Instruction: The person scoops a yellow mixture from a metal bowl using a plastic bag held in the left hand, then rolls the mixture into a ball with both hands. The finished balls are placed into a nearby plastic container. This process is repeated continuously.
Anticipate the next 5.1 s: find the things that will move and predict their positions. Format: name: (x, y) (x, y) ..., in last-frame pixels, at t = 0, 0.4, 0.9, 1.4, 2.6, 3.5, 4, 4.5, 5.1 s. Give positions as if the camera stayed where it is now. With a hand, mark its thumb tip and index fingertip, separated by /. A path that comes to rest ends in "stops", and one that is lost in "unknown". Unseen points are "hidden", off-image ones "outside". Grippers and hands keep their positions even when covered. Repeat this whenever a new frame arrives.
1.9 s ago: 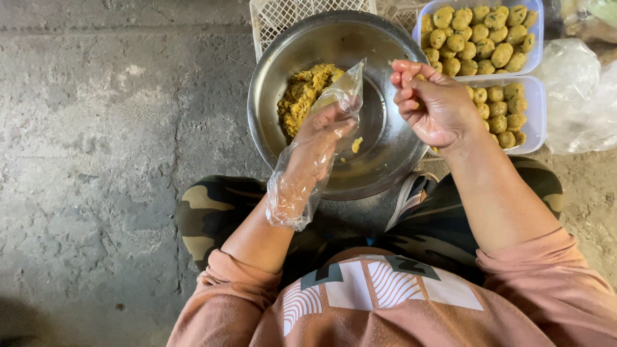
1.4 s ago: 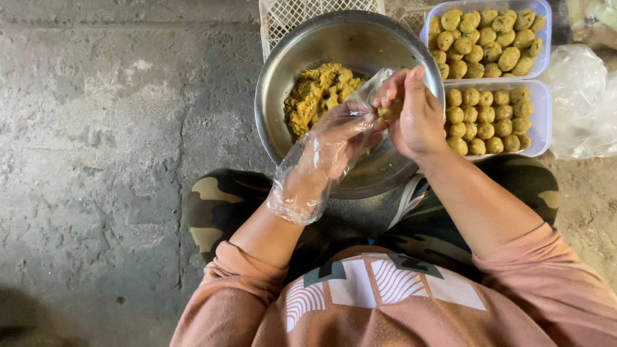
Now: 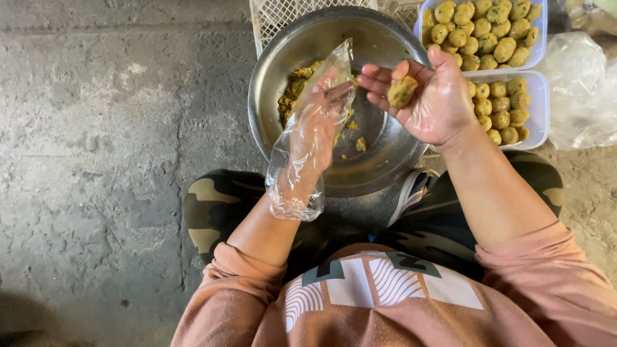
yellow dough ball: (401, 92) (406, 105) hidden hidden (342, 137) (472, 73) hidden hidden hidden
clear plastic bag: (308, 135) (321, 149) (329, 177) (317, 134) (322, 132) (311, 125) (302, 127) (289, 129) (305, 137)
left hand: (315, 88)/(331, 68) (325, 94)/(358, 93) (336, 110)/(379, 91) (317, 124)/(336, 82) (306, 89)/(357, 65) (296, 83)/(331, 63) (286, 83)/(314, 63) (271, 86)/(290, 64) (323, 91)/(326, 74)
right hand: (433, 45)/(409, 76) (422, 50)/(408, 102) (337, 118)/(328, 64) (315, 174)/(303, 121) (391, 116)/(370, 55) (465, 80)/(470, 68) (478, 82)/(492, 73) (335, 131)/(325, 121) (381, 112)/(378, 107)

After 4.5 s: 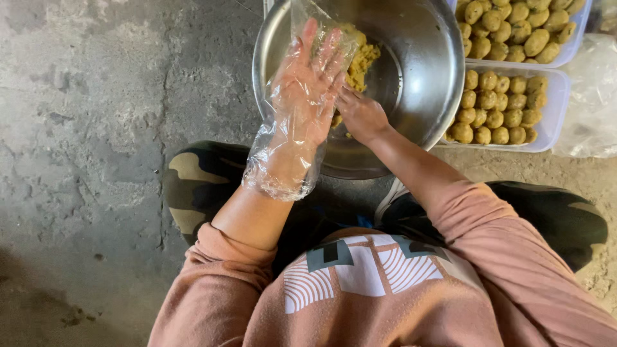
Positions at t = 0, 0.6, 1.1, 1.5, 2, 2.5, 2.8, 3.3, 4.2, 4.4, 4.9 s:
yellow dough ball: hidden (391, 95) (403, 93) (404, 90) (446, 82) (414, 102) (443, 82) (471, 83) (469, 77) hidden hidden
clear plastic bag: (301, 101) (318, 113) (337, 121) (341, 128) (338, 124) (337, 129) (336, 129) (337, 121) (344, 124) (333, 127) (361, 132)
left hand: (288, 46)/(312, 22) (349, 62)/(352, 40) (391, 86)/(399, 73) (389, 89)/(393, 82) (373, 78)/(384, 73) (382, 91)/(384, 79) (380, 91)/(380, 89) (373, 83)/(382, 74) (366, 67)/(385, 61) (352, 67)/(388, 52) (354, 118)/(361, 40)
right hand: (343, 108)/(335, 95) (399, 93)/(396, 87) (393, 114)/(400, 74) (400, 100)/(402, 77) (473, 57)/(448, 66) (396, 100)/(398, 83) (456, 56)/(441, 65) (516, 26)/(470, 75) (525, 27)/(478, 92) (378, 111)/(376, 86) (342, 197)/(311, 147)

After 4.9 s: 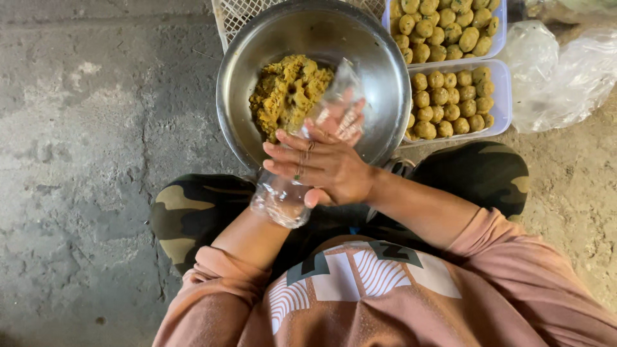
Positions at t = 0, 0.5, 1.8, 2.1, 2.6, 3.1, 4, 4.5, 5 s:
yellow dough ball: hidden hidden (318, 125) (316, 137) (399, 117) (444, 106) hidden hidden hidden
clear plastic bag: (310, 145) (302, 179) (299, 122) (302, 124) (311, 127) (299, 121) (302, 156) (310, 141) (338, 40)
left hand: (299, 133)/(296, 68) (318, 146)/(341, 101) (279, 82)/(326, 68) (284, 82)/(322, 53) (298, 80)/(331, 58) (281, 75)/(313, 53) (350, 112)/(346, 102) (333, 131)/(330, 86) (259, 152)/(249, 119)
right hand: (306, 204)/(270, 165) (321, 136)/(305, 80) (317, 142)/(322, 107) (315, 149)/(314, 120) (338, 135)/(331, 124) (442, 106)/(452, 97) (344, 83)/(349, 86) (341, 55)/(349, 61) (428, 12)/(427, 13)

